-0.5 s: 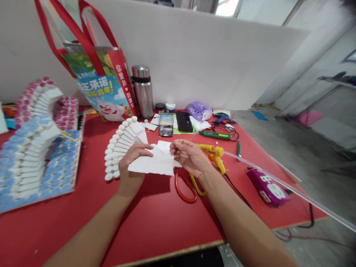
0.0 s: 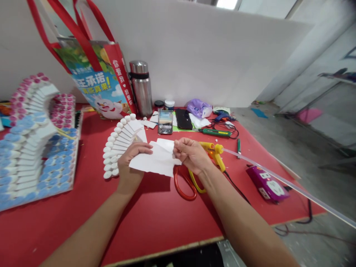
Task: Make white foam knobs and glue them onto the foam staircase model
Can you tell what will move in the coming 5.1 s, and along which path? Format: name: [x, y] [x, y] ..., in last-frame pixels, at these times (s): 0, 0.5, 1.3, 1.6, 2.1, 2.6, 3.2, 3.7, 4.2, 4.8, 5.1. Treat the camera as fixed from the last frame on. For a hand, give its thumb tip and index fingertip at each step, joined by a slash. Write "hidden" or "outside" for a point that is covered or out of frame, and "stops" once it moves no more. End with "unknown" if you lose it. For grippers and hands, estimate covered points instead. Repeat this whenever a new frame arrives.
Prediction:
thin white foam sheet: [156, 160] [157, 156] [163, 166] [160, 169] [160, 172] [160, 173] [167, 159] [168, 163] stops
black smartphone: [184, 119] [184, 119] [184, 119] [184, 119] [184, 119] [184, 119] [184, 119] [186, 117] [189, 116] [158, 133] [154, 146]
left hand: [149, 154]/[153, 154] [147, 155]/[155, 144] [160, 155]/[160, 148] [157, 151]/[157, 151] [156, 153]/[159, 155] [156, 152]/[159, 155] [158, 152]/[160, 149] [171, 170]/[175, 157] [163, 163]/[172, 151] [140, 140]/[160, 134] [143, 142]/[164, 140]
right hand: [174, 141]/[179, 147] [175, 139]/[176, 147] [163, 154]/[160, 152] [161, 155]/[158, 153] [160, 156]/[159, 154] [160, 157]/[159, 154] [171, 135]/[173, 135] unknown

